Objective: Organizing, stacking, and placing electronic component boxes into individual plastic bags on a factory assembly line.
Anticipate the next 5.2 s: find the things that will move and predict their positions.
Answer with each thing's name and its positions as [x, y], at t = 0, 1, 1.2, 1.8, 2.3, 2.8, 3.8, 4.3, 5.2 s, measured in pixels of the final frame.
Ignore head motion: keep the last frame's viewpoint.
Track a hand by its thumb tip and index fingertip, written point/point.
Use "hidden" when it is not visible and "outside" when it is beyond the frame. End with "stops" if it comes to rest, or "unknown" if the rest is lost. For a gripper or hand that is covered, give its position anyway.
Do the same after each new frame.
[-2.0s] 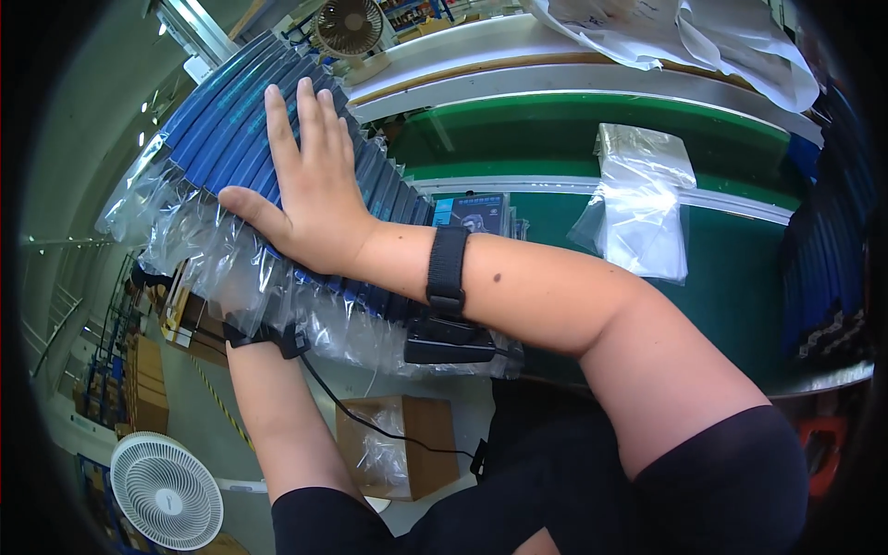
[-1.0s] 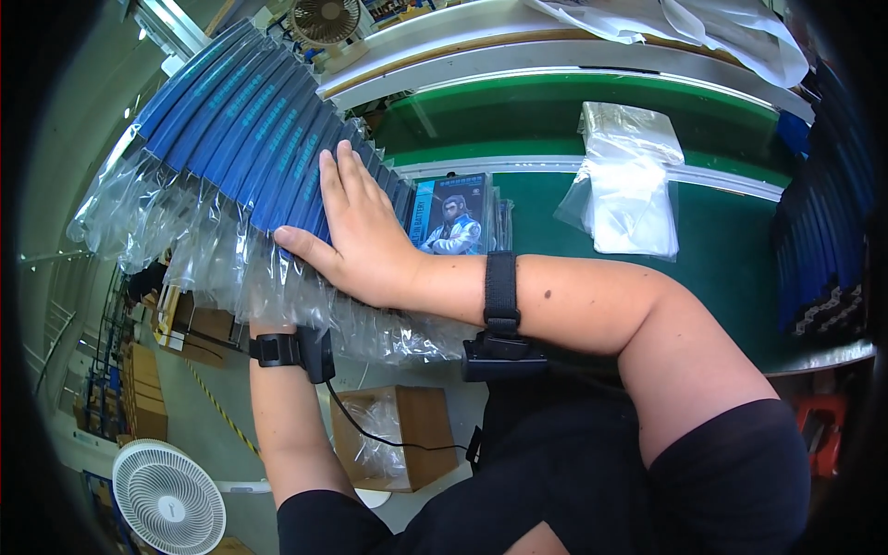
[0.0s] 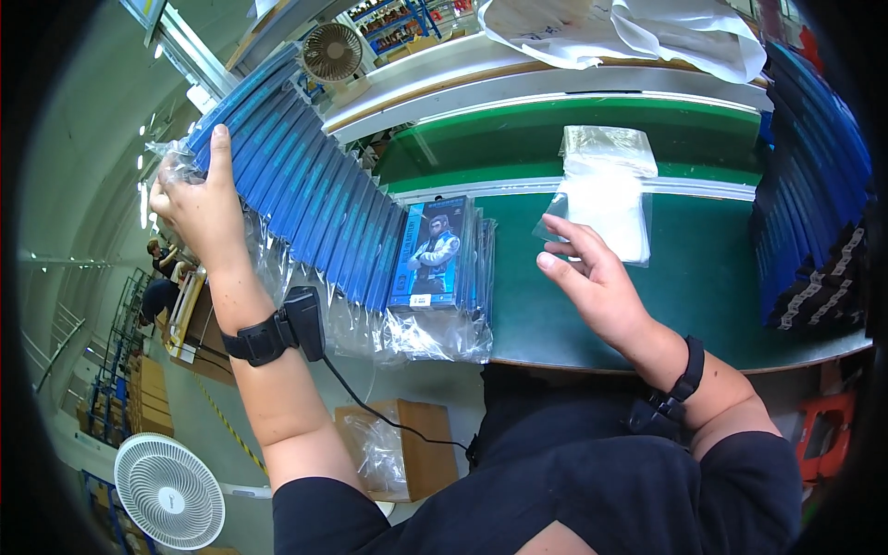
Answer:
tall stack of bagged blue boxes: [296, 204] [291, 203] [292, 207] [391, 202] stops
blue battery box: hidden hidden hidden hidden [798, 81] [811, 97] [719, 312] [649, 338] [632, 314]
left hand: [220, 128]/[172, 150] [239, 106]/[223, 128] [237, 107]/[221, 131] [569, 211]/[563, 162] [560, 254]/[563, 230] [600, 255]/[593, 230] [615, 263]/[635, 239] [603, 254]/[602, 205] [595, 259]/[591, 208]
right hand: [545, 261]/[545, 221] [593, 261]/[589, 237] [591, 264]/[587, 240] [773, 395]/[740, 300] [788, 47]/[803, 68] [793, 80]/[787, 57] [729, 261]/[691, 290] [667, 299]/[638, 282] [644, 271]/[620, 255]

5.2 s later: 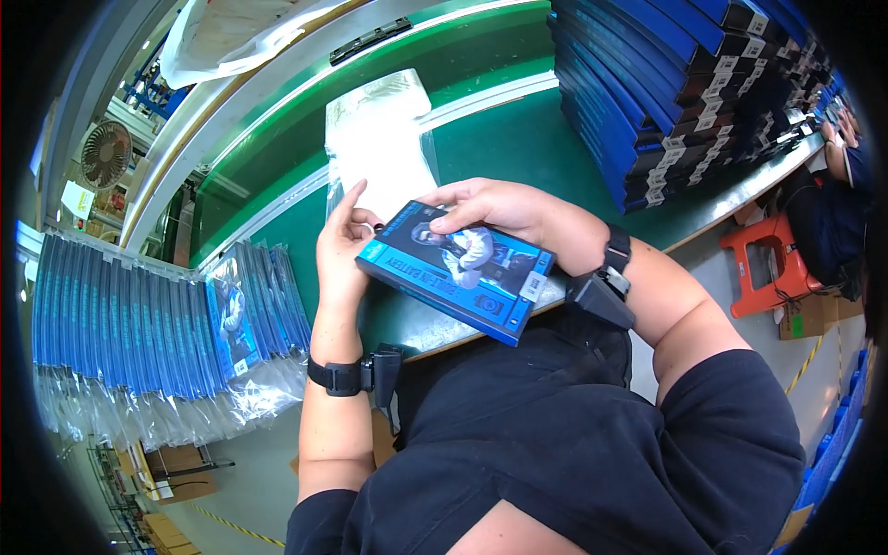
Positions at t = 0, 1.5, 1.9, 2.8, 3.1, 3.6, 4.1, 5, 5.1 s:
blue battery box: [457, 269] [485, 282] [486, 278] [481, 279] [479, 267] [475, 261] [472, 300] [221, 307] [221, 307]
clear plastic bag: [382, 169] [396, 183] [404, 180] [410, 181] [442, 170] [467, 213] [493, 276] [225, 320] [225, 320]
left hand: [390, 232]/[366, 181] [392, 237]/[391, 223] [404, 247]/[402, 219] [392, 250]/[394, 219] [416, 242]/[396, 226] [455, 202]/[475, 196] [426, 246]/[490, 253] [370, 277]/[356, 229] [389, 270]/[387, 234]
right hand: [437, 226]/[415, 215] [470, 240]/[460, 209] [479, 232]/[464, 205] [475, 240]/[468, 201] [485, 225]/[501, 230] [539, 318]/[528, 196] [476, 233]/[452, 203] [428, 231]/[417, 212] [443, 228]/[435, 212]

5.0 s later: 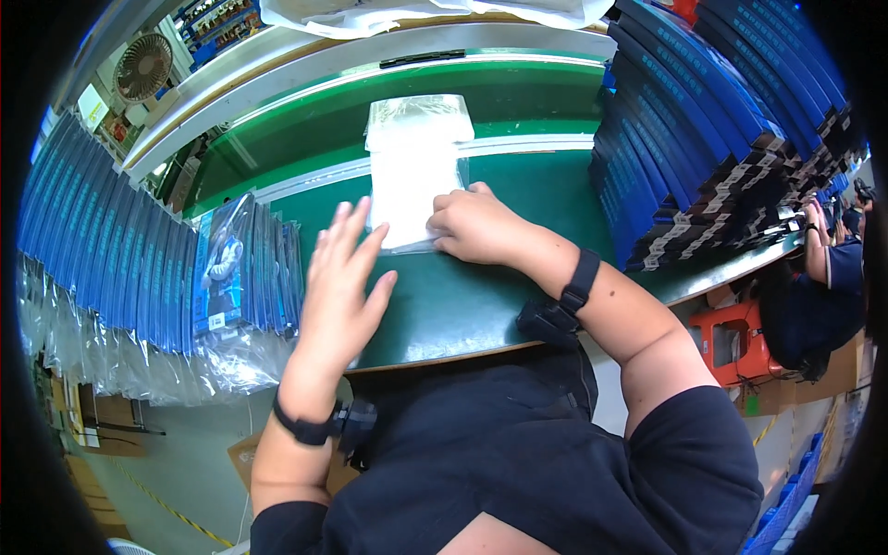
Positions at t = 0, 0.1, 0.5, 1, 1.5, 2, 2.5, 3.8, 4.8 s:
blue battery box: hidden [698, 66] [698, 66] [726, 81] [550, 252] [474, 278] [468, 293] [465, 305] [455, 322]
clear plastic bag: [416, 194] [417, 203] [428, 203] [428, 202] [425, 191] [426, 188] [421, 188] [421, 203] [384, 214]
left hand: [385, 277]/[386, 228] [399, 277]/[407, 242] [419, 266]/[419, 255] [429, 253]/[415, 247] [418, 237]/[419, 230] [401, 239]/[406, 226] [395, 240]/[401, 231] [401, 257]/[388, 256] [428, 265]/[437, 237]
right hand: [443, 249]/[435, 230] [460, 250]/[454, 233] [775, 28]/[731, 18] [663, 52]/[676, 5] [543, 207]/[492, 239] [479, 238]/[452, 235] [465, 251]/[466, 207] [477, 266]/[475, 237] [467, 286]/[467, 245]

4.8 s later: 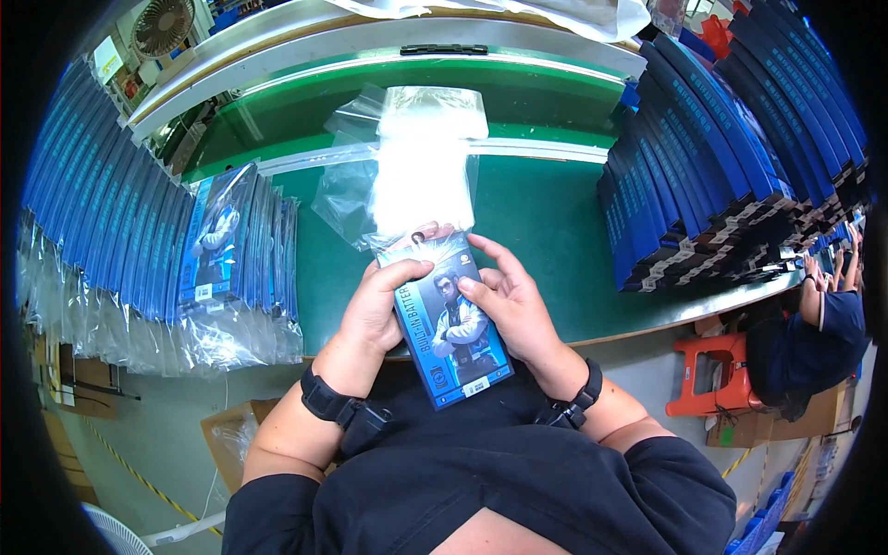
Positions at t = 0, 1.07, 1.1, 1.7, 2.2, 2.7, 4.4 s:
blue battery box: [445, 319] [443, 328] [444, 327] [417, 284] [421, 245] [436, 238] [438, 216]
clear plastic bag: [388, 201] [393, 227] [393, 223] [358, 202] [402, 188] [429, 212] [436, 212]
left hand: [427, 258]/[439, 232] [411, 255]/[430, 250] [411, 255]/[431, 248] [387, 243]/[397, 225] [402, 248]/[421, 227] [441, 282]/[454, 252] [454, 310]/[445, 257]
right hand: [464, 285]/[468, 243] [462, 287]/[463, 271] [461, 287]/[462, 271] [469, 348]/[466, 255] [473, 319]/[487, 229] [464, 332]/[500, 218] [476, 309]/[501, 215]

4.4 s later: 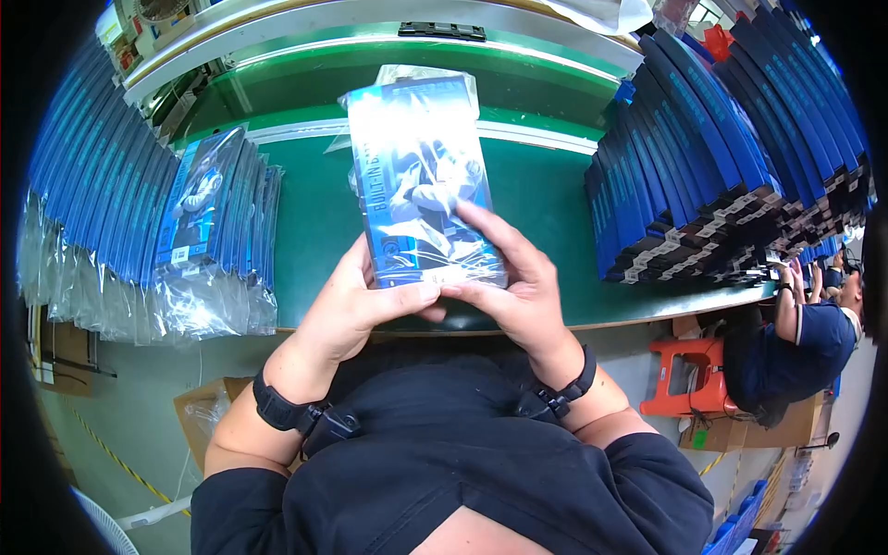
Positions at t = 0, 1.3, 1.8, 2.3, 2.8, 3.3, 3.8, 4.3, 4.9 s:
blue battery box: [425, 187] [374, 227] [427, 331] [359, 190] [371, 264] [374, 217] [194, 187] [188, 193] [188, 193]
clear plastic bag: [423, 183] [379, 213] [427, 309] [360, 197] [373, 279] [370, 247] [192, 202] [185, 208] [185, 208]
clear plastic bag: hidden hidden hidden hidden hidden hidden [410, 142] [402, 157] [418, 171]
left hand: [435, 283]/[429, 231] [348, 167]/[364, 137] [360, 309]/[322, 251] [300, 204]/[315, 190] [367, 358]/[390, 325] [300, 363]/[326, 313] [220, 249]/[212, 221] [356, 132]/[357, 179] [409, 215]/[427, 200]
right hand: [457, 285]/[489, 190] [440, 193]/[437, 158] [492, 273]/[490, 236] [465, 247]/[446, 227] [424, 348]/[427, 380] [373, 302]/[352, 295] [307, 179]/[319, 158] [390, 168]/[386, 165] [733, 48]/[741, 48]

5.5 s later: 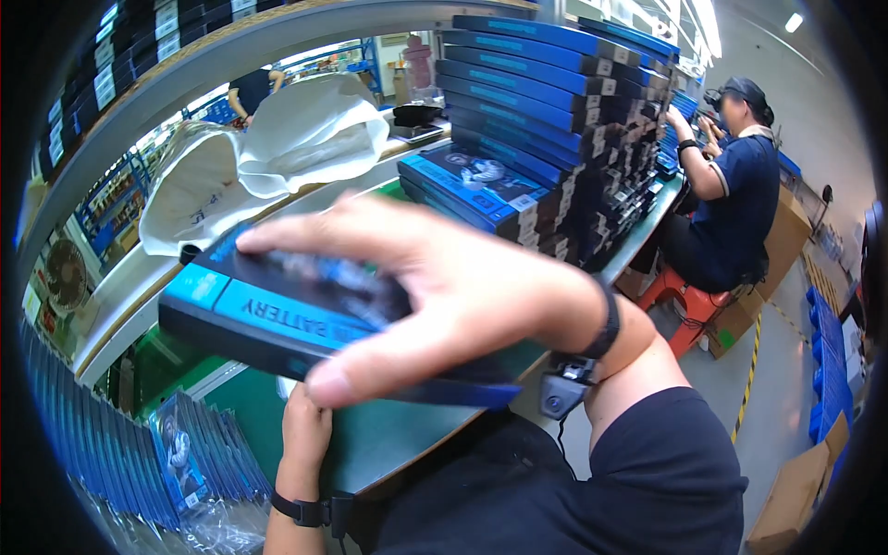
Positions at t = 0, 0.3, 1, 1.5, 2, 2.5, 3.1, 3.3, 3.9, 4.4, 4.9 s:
blue battery box: [319, 305] [383, 383] [392, 417] [394, 416] [387, 409] [395, 414] [380, 411] [363, 410] [362, 369] [301, 358] [279, 350]
clear plastic bag: [306, 344] [298, 336] [310, 343] [313, 340] [320, 344] [305, 343] [292, 349] [291, 353] [353, 369] [310, 389] [290, 382]
left hand: [329, 395]/[331, 390] [330, 379]/[332, 368] [339, 380]/[339, 373] [319, 384]/[323, 380] [313, 398]/[317, 387] [308, 397]/[311, 381] [301, 377]/[330, 368] [308, 377]/[322, 362] [334, 396]/[370, 389] [269, 394]/[289, 370] [256, 388]/[275, 368]
right hand: [343, 406]/[279, 242] [360, 334]/[352, 351] [370, 382]/[351, 379] [364, 383]/[353, 365] [376, 375]/[361, 359] [378, 370]/[375, 360] [375, 372]/[382, 371] [365, 381]/[371, 385] [357, 318]/[335, 317] [363, 354]/[346, 342] [354, 438]/[359, 453]

